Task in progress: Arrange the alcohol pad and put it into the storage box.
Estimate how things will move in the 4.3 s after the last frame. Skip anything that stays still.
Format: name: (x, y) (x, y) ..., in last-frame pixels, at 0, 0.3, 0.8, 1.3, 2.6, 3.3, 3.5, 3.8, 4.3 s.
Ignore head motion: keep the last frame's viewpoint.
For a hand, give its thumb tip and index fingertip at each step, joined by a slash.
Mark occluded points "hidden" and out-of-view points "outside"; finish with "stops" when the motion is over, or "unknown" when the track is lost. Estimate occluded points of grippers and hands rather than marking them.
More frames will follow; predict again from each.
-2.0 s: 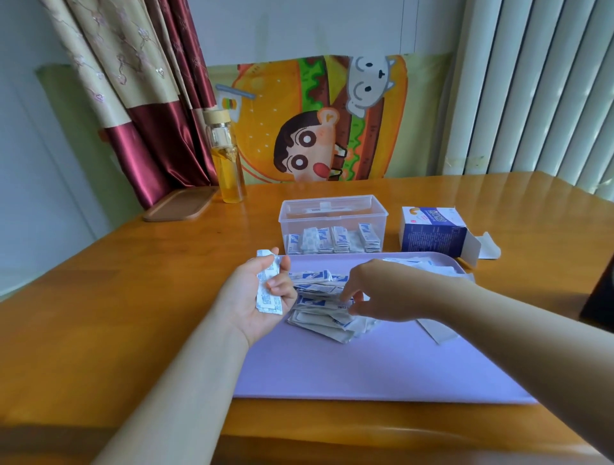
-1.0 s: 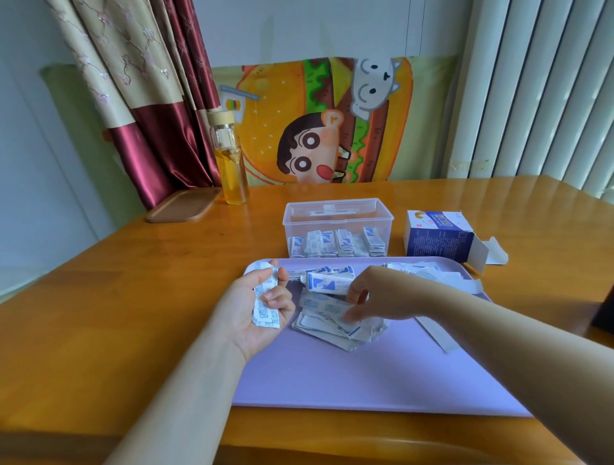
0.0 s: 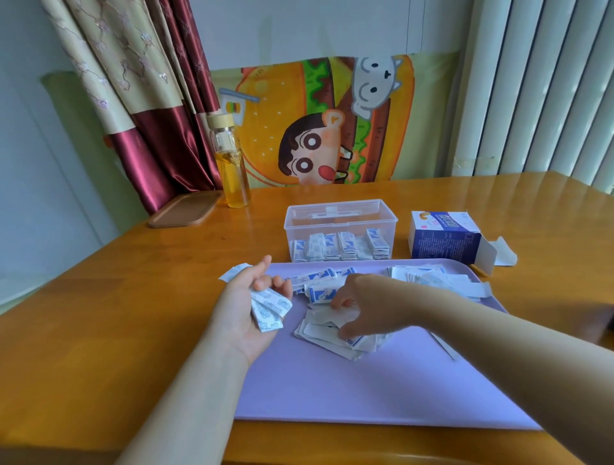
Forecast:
stack of white patterned packets: (267, 309) (271, 313) (280, 308) (272, 306) (300, 312) (333, 309) (333, 301) (336, 288) (329, 301)
pair of white and blue packets: hidden (333, 308) (342, 266) (377, 283) hidden hidden hidden hidden hidden
left hand: (270, 259)/(277, 254) (273, 264)/(281, 257) (281, 253)/(292, 260) (271, 262)/(278, 253) (307, 273)/(315, 263) (357, 297)/(362, 296) (359, 293)/(361, 296) (357, 293)/(363, 291) (353, 280)/(364, 274)
right hand: (336, 332)/(329, 309) (353, 313)/(338, 310) (353, 280)/(362, 279) (379, 276)/(387, 280) (298, 283)/(303, 253) (325, 353)/(311, 280) (328, 358)/(307, 286) (344, 264)/(324, 259) (332, 289)/(319, 230)

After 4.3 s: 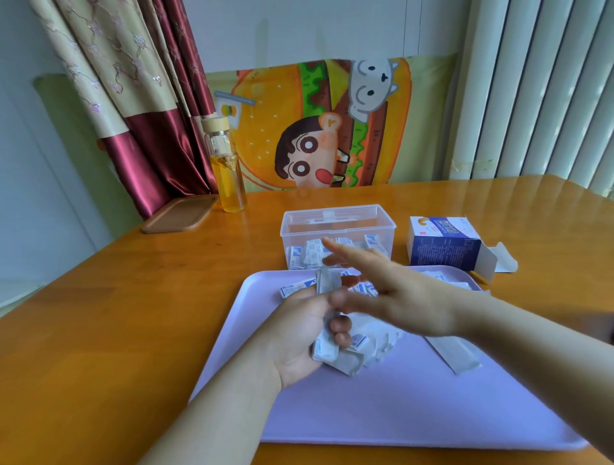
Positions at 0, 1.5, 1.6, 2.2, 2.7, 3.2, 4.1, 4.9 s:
stack of white patterned packets: (327, 313) (365, 206) (367, 215) (360, 243) (362, 256) (363, 257) (364, 256) (362, 250)
left hand: (352, 291)/(363, 284) (355, 205)/(366, 216) (347, 212)/(369, 222) (350, 243)/(351, 250) (349, 243)/(351, 249) (349, 238)/(349, 248) (362, 237)/(366, 242) (348, 333)/(351, 317)
right hand: (329, 301)/(316, 239) (360, 190)/(353, 190) (357, 201)/(349, 202) (354, 224)/(349, 223) (364, 240)/(361, 236) (355, 229)/(357, 228) (368, 250)/(363, 232) (366, 327)/(342, 305)

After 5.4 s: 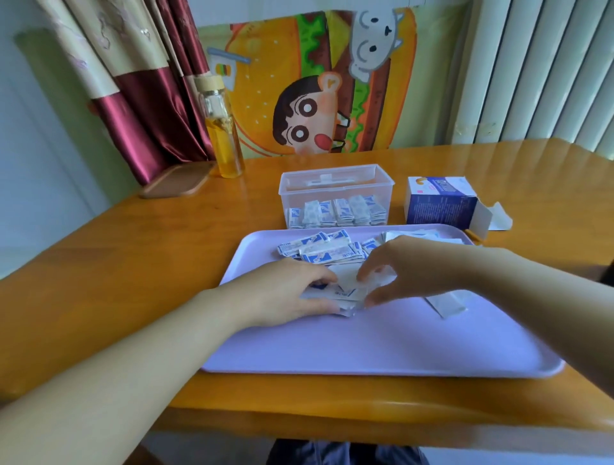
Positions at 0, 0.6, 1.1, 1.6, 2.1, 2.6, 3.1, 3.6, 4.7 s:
stack of blue printed packets: hidden hidden (329, 285) (326, 270) (338, 266) (342, 283) (346, 269) (371, 244) (335, 256)
few white patterned packets: hidden hidden hidden hidden hidden hidden (324, 305) (335, 317) (322, 344)
left hand: (341, 303)/(339, 290) (321, 280)/(322, 287) (321, 291)/(328, 266) (287, 254)/(302, 254) (329, 303)/(331, 263) (327, 301)/(341, 266) (328, 304)/(344, 247) (331, 319)/(340, 296) (328, 355)/(312, 338)
right hand: (359, 302)/(351, 279) (336, 310)/(331, 289) (347, 293)/(336, 273) (349, 264)/(346, 260) (362, 251)/(361, 251) (346, 298)/(333, 282) (365, 257)/(360, 255) (392, 238)/(388, 233) (360, 251)/(357, 245)

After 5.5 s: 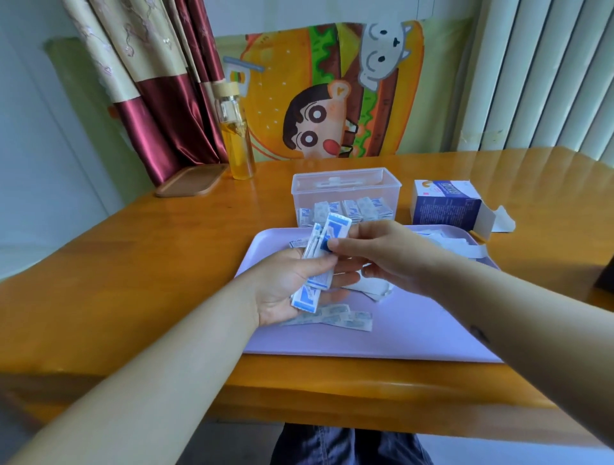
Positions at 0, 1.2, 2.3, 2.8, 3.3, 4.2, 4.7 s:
stack of blue printed packets: (321, 261) (326, 253) (347, 207) (359, 198) (312, 226) (277, 226) (271, 229)
blue printed packet: hidden hidden (298, 268) (288, 259) hidden hidden hidden
left hand: (340, 254)/(357, 249) (329, 234)/(333, 232) (292, 266)/(296, 256) (304, 255)/(296, 261) (325, 205)/(338, 210) (290, 209)/(300, 205) (283, 211)/(293, 207)
right hand: (323, 246)/(336, 254) (328, 255)/(328, 258) (341, 212)/(346, 213) (356, 206)/(354, 205) (311, 223)/(316, 223) (334, 263)/(343, 246) (331, 255)/(346, 250)

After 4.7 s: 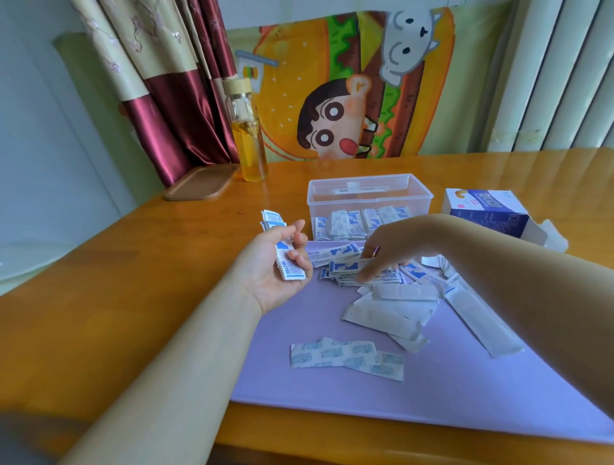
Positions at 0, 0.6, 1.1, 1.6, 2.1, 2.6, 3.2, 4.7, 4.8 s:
stack of blue printed packets: (284, 248) (323, 260) (322, 246) (338, 257) (349, 269) (353, 271) (363, 288) (366, 262) (364, 247)
small bunch of blue printed packets: (353, 268) (357, 228) (363, 239) (380, 243) (374, 259) (395, 234) hidden hidden hidden
left hand: (298, 229)/(309, 224) (335, 217)/(351, 222) (354, 229)/(359, 222) (364, 240)/(371, 227) (355, 237)/(377, 237) (361, 246)/(370, 242) (378, 264)/(392, 259) (388, 250)/(394, 256) (386, 241)/(388, 246)
right hand: (352, 278)/(368, 269) (357, 245)/(352, 254) (356, 232)/(348, 237) (374, 238)/(365, 232) (372, 263)/(355, 262) (378, 237)/(355, 237) (353, 350)/(347, 216) (375, 225)/(356, 218) (375, 218)/(360, 223)

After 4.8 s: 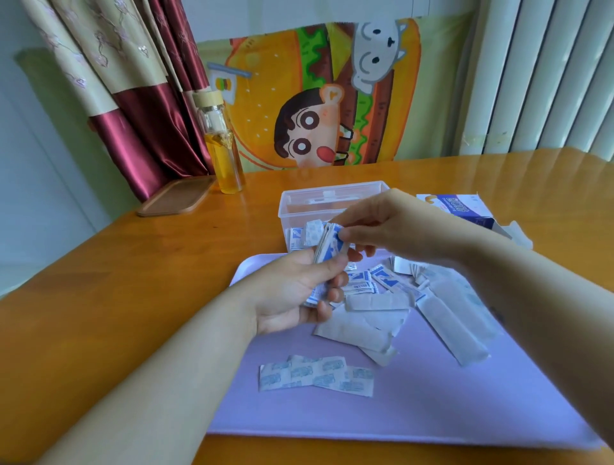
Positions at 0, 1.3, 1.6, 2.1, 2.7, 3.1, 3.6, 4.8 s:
stack of blue printed packets: (325, 263) (300, 178) (298, 206) (294, 226) (294, 234) stops
few white patterned packets: (317, 375) (317, 375) (317, 375) (317, 375) (317, 375) (317, 375) (317, 375) (266, 332)
bunch of plain white packets: (357, 329) (357, 329) (357, 329) (357, 329) (357, 329) (357, 329) (357, 329) (346, 322)
left hand: (352, 253)/(355, 258) (283, 186)/(293, 183) (288, 206)/(293, 211) (288, 207)/(290, 212) (288, 206)/(290, 211) (288, 206)/(289, 212) (273, 211)/(283, 211) (291, 331)/(281, 330)
right hand: (340, 231)/(325, 236) (304, 177)/(303, 180) (305, 207)/(303, 208) (297, 225)/(302, 227) (291, 230)/(292, 225) (306, 222)/(305, 225) (312, 202)/(310, 206) (354, 337)/(367, 328)

